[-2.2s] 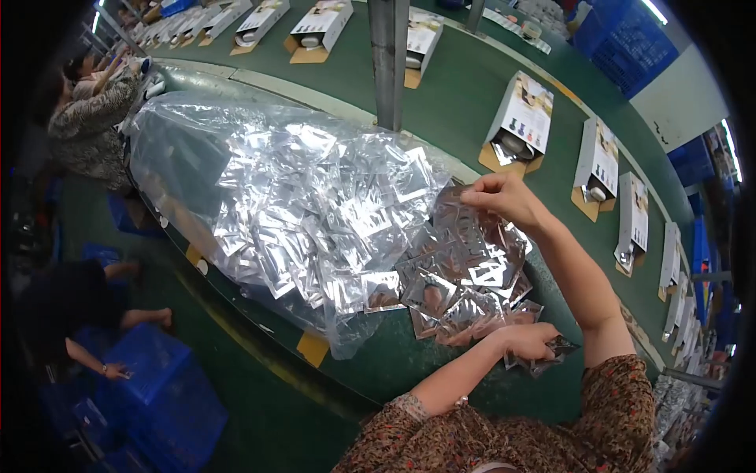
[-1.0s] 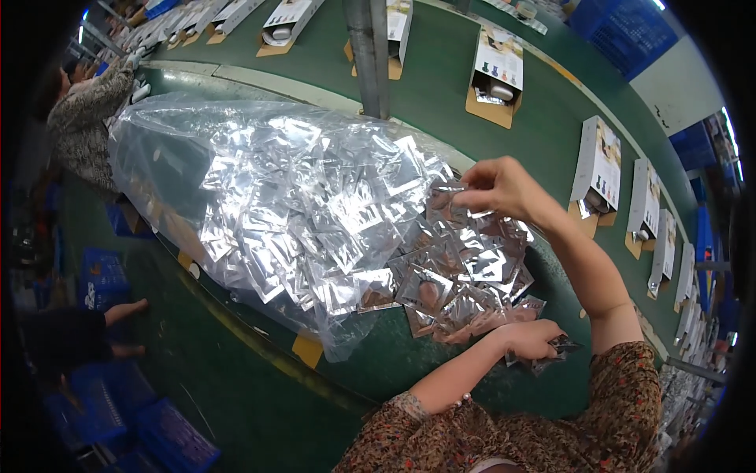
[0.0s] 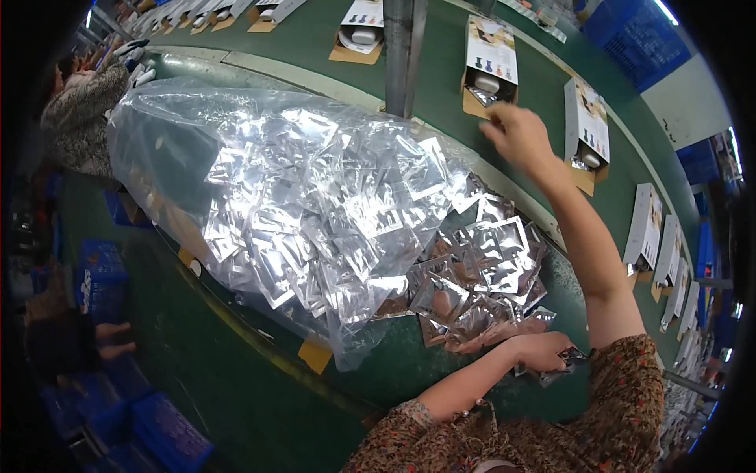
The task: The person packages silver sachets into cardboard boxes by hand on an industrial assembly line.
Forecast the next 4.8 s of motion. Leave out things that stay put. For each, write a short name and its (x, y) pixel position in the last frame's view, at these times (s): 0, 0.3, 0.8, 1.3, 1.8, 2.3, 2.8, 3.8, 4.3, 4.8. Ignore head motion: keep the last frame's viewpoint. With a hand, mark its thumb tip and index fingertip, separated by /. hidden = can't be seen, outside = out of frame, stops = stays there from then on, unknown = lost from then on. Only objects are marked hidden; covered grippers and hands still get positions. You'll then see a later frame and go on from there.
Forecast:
stack of silver sachets: (558, 363) (597, 404) (564, 377) (550, 471) outside hidden hidden hidden hidden hidden
silver sachet: hidden (476, 198) (472, 107) (473, 90) (699, 332) stops
silver sachet: hidden hidden hidden hidden hidden (548, 333) (548, 333) hidden hidden (728, 310)
left hand: (560, 366)/(567, 362) (601, 408)/(607, 400) (566, 381)/(576, 372) outside/(557, 468) outside unknown
right hand: (487, 126)/(494, 124) (532, 237)/(539, 226) (499, 121)/(497, 113) (465, 83)/(469, 58) (665, 440)/(665, 421) unknown

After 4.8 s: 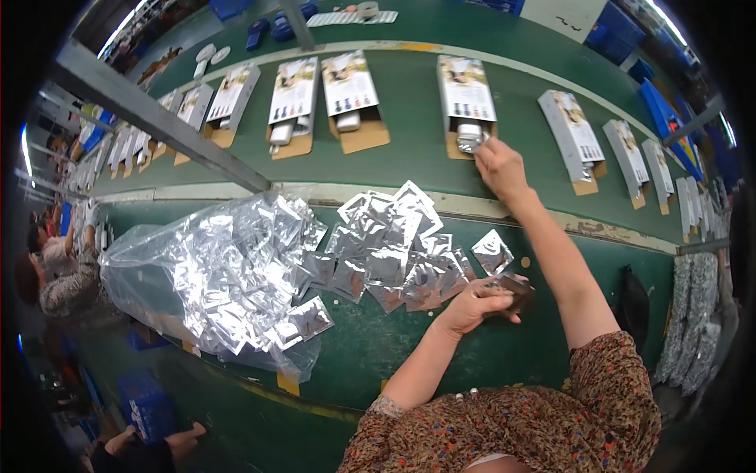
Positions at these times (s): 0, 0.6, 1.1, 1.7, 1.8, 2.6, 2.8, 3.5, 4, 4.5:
stack of silver sachets: (508, 294) (502, 315) (469, 304) (491, 319) (504, 314) (475, 264) (474, 255) (470, 258) (482, 263) (497, 251)
silver sachet: (470, 142) (489, 151) (489, 151) (489, 151) (489, 151) hidden hidden hidden hidden hidden
silver sachet: (493, 252) (464, 252) (401, 140) (441, 159) (441, 159) (441, 159) (441, 159) (441, 159) (441, 159) hidden
silver sachet: hidden hidden hidden (333, 242) (362, 240) (470, 156) (464, 160) stops
silver sachet: hidden hidden hidden hidden hidden hidden (491, 246) (469, 130) (685, 204) (685, 204)
silver sachet: hidden hidden hidden hidden hidden hidden hidden hidden (502, 231) (511, 208)
left hand: (508, 300)/(522, 279) (498, 324)/(517, 309) (466, 314)/(485, 299) (488, 333)/(507, 315) (500, 328)/(518, 310) (475, 263)/(488, 250) (474, 252)/(485, 242) (466, 249)/(484, 246) (476, 244)/(489, 227) (493, 235)/(504, 222)
right hand: (478, 154)/(482, 155) (468, 251)/(479, 242) (411, 141)/(411, 136) (394, 239)/(384, 208) (406, 238)/(398, 211) (495, 168)/(492, 150) (491, 221)/(492, 207) (460, 138)/(462, 129) (520, 200)/(520, 203) (514, 229)/(516, 204)

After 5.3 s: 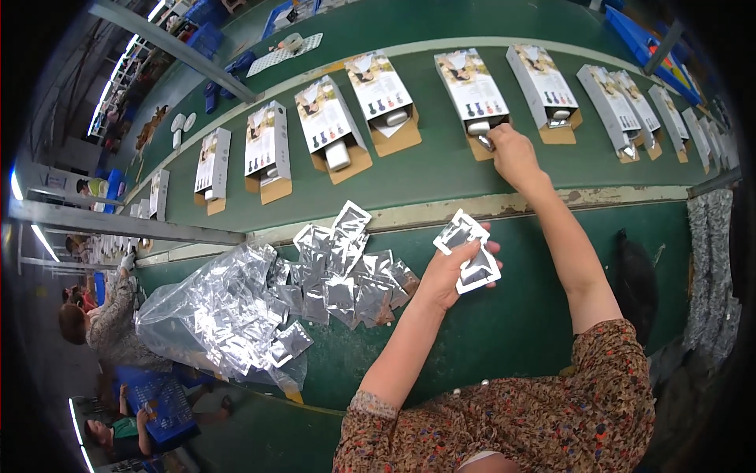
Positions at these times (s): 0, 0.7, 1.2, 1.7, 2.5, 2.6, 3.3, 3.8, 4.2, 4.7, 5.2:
stack of silver sachets: (471, 255) (413, 245) (398, 242) (393, 245) (373, 256) (368, 259) (435, 151) (456, 137) (456, 137) (456, 137) hidden
bunch of silver sachets: hidden hidden hidden hidden hidden hidden hidden (266, 256) (272, 242) (253, 260) (268, 263)
silver sachet: (486, 141) (503, 138) (503, 138) (503, 138) (503, 138) (503, 138) hidden hidden hidden hidden hidden
silver sachet: (458, 233) (421, 126) (444, 120) (435, 122) (435, 122) (435, 122) hidden hidden hidden hidden hidden
silver sachet: hidden hidden (414, 238) (417, 236) (499, 159) (489, 149) (522, 139) hidden hidden hidden hidden
silver sachet: hidden hidden hidden hidden hidden hidden hidden (309, 293) (307, 287) (429, 139) (415, 146)
left hand: (478, 241)/(486, 226) (407, 221)/(417, 203) (398, 219)/(408, 202) (400, 214)/(416, 200) (396, 228)/(419, 217) (391, 229)/(415, 219) (316, 280)/(271, 231) (291, 260)/(265, 235) (286, 248)/(272, 230) (251, 256)/(250, 246) (257, 255)/(264, 246)
right hand: (499, 146)/(495, 142) (442, 126)/(439, 122) (458, 132)/(457, 124) (429, 220)/(433, 218) (511, 155)/(510, 158) (500, 147)/(500, 148) (457, 150)/(464, 157) (338, 263)/(356, 251) (328, 283)/(340, 279) (445, 132)/(446, 144) (302, 263)/(311, 262)

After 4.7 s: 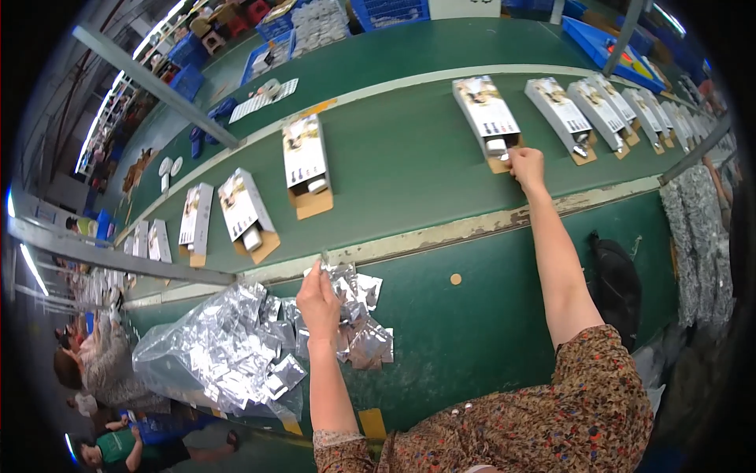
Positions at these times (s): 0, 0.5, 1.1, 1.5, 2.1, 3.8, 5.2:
bunch of silver sachets: (325, 278) (356, 279) (327, 302) (322, 292) (318, 291) (392, 359) (369, 362)
silver sachet: (508, 156) (540, 158) hidden hidden hidden hidden hidden
silver sachet: hidden (338, 299) (385, 179) (310, 241) (310, 241) (310, 241) hidden
silver sachet: hidden hidden hidden (366, 319) (424, 217) hidden hidden
silver sachet: hidden hidden hidden hidden hidden (396, 194) (441, 207)
left hand: (324, 274)/(321, 263) (343, 270)/(349, 261) (311, 301)/(317, 296) (312, 293)/(317, 282) (310, 295)/(319, 289) (386, 363)/(396, 357) (368, 364)/(379, 360)
right hand: (510, 151)/(510, 162) (404, 276)/(407, 276) (415, 176)/(416, 174) (360, 332)/(367, 306) (442, 219)/(438, 216) (443, 184)/(444, 181) (446, 197)/(451, 207)

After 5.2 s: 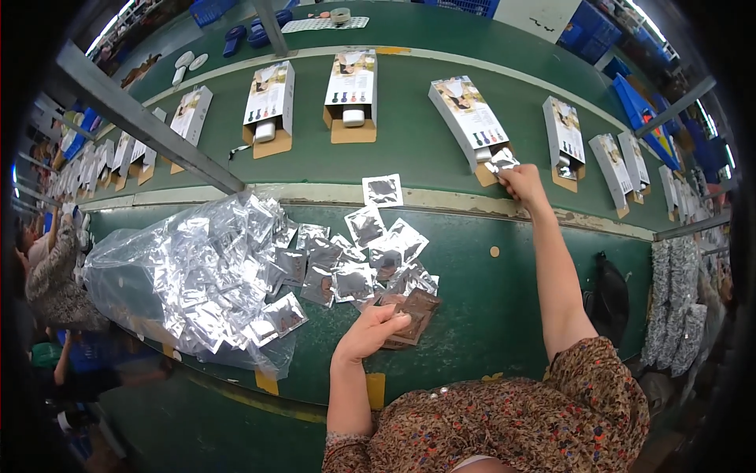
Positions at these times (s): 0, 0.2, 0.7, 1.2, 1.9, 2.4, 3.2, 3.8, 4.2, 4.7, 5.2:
bunch of silver sachets: (408, 317) (400, 313) (384, 319) (374, 320) (434, 316) (431, 308) (455, 293) (490, 311) (453, 324) (428, 327) (435, 326)
silver sachet: (382, 190) (382, 190) (364, 177) (398, 138) (518, 148) (592, 162) (592, 162) (592, 162) (592, 162) hidden hidden
silver sachet: (365, 225) (365, 225) (365, 225) (365, 225) (365, 225) (371, 215) (564, 162) stops
silver sachet: hidden hidden hidden hidden hidden hidden hidden (466, 230) (462, 210) (500, 149) (527, 153)
left hand: (407, 318)/(416, 316) (397, 314)/(402, 317) (381, 319)/(390, 321) (367, 321)/(372, 327) (429, 318)/(434, 319) (429, 306)/(434, 309) (451, 289)/(457, 292) (483, 310)/(483, 319) (446, 325)/(456, 324) (417, 327)/(429, 326) (426, 326)/(438, 327)
right hand: (502, 173)/(504, 183) (491, 172)/(500, 177) (379, 178)/(386, 175) (418, 153)/(421, 151) (501, 159)/(510, 147) (379, 230)/(385, 204) (518, 180)/(530, 165) (458, 246)/(467, 217) (478, 220)/(480, 216) (506, 161)/(505, 157) (444, 218)/(445, 208)

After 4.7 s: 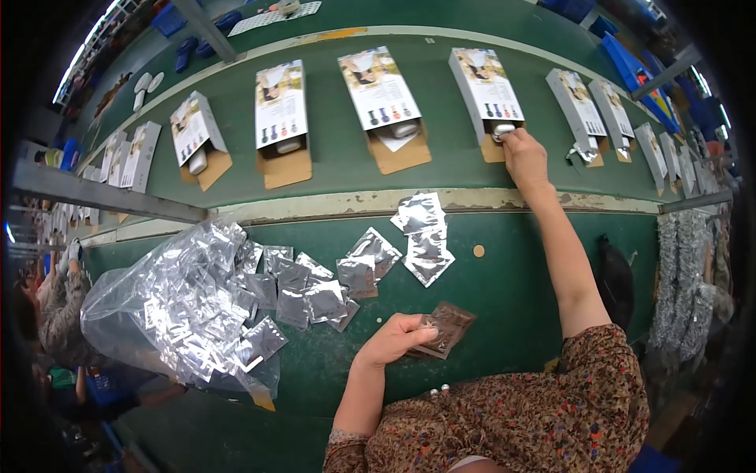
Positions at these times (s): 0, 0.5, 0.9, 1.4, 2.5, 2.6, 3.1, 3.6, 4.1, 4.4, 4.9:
bunch of silver sachets: (443, 330) (450, 328) (445, 330) (452, 321) (446, 327) (444, 328) (445, 330) (458, 319) (436, 308) (390, 287) (380, 297)
silver sachet: (501, 136) (541, 148) (541, 148) (541, 148) hidden hidden hidden hidden hidden hidden hidden
silver sachet: (422, 212) (422, 202) (485, 141) (522, 142) hidden hidden hidden hidden hidden hidden hidden
silver sachet: hidden hidden (449, 170) (494, 164) (513, 159) (513, 159) (513, 159) hidden hidden hidden hidden
silver sachet: hidden hidden (427, 222) (427, 222) (438, 161) (450, 153) (464, 132) hidden hidden hidden hidden
silver sachet: hidden hidden hidden hidden (408, 233) (408, 233) (408, 233) (399, 248) (407, 189) (423, 139) (434, 149)
silver sachet: hidden hidden hidden hidden hidden hidden hidden hidden hidden (389, 265) (392, 214)
left hand: (432, 332)/(444, 328) (441, 329)/(453, 328) (437, 331)/(448, 327) (445, 322)/(456, 320) (438, 331)/(449, 326) (437, 331)/(447, 328) (438, 331)/(447, 333) (453, 320)/(461, 325) (430, 308)/(442, 309) (382, 282)/(397, 267) (372, 283)/(390, 273)
right hand: (504, 145)/(504, 141) (447, 214)/(448, 203) (492, 150)/(492, 150) (493, 168)/(506, 169) (456, 164)/(461, 165) (462, 152)/(468, 161) (423, 207)/(434, 181) (407, 229)/(423, 207) (422, 195)/(425, 195) (438, 145)/(437, 143) (409, 194)/(411, 199)

